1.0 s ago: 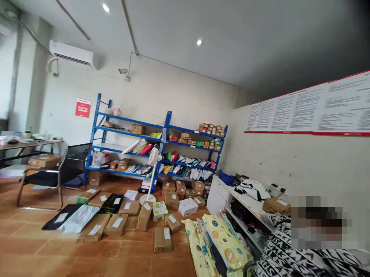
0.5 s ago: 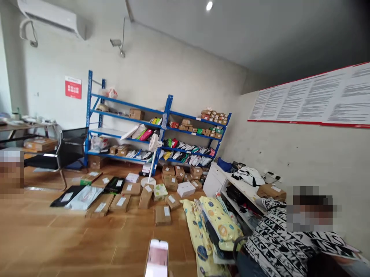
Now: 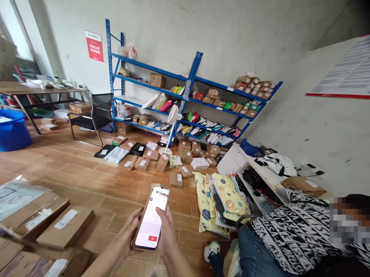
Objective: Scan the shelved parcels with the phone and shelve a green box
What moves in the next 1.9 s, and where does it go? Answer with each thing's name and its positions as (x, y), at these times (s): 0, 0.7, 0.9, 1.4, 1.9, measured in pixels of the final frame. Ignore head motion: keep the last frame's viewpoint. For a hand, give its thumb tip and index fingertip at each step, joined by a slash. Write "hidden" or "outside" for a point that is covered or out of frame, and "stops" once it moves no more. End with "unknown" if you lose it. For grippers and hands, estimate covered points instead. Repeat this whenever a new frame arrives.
smartphone: (152, 219) (147, 240) (148, 242) (149, 241) (149, 238)
left hand: (136, 211)/(138, 204) (140, 234)/(139, 222) (141, 240)/(138, 222) (142, 243)/(140, 222) (138, 238)/(137, 220)
right hand: (156, 208)/(158, 201) (155, 243)/(151, 222) (157, 246)/(152, 222) (152, 242)/(154, 222) (153, 252)/(154, 219)

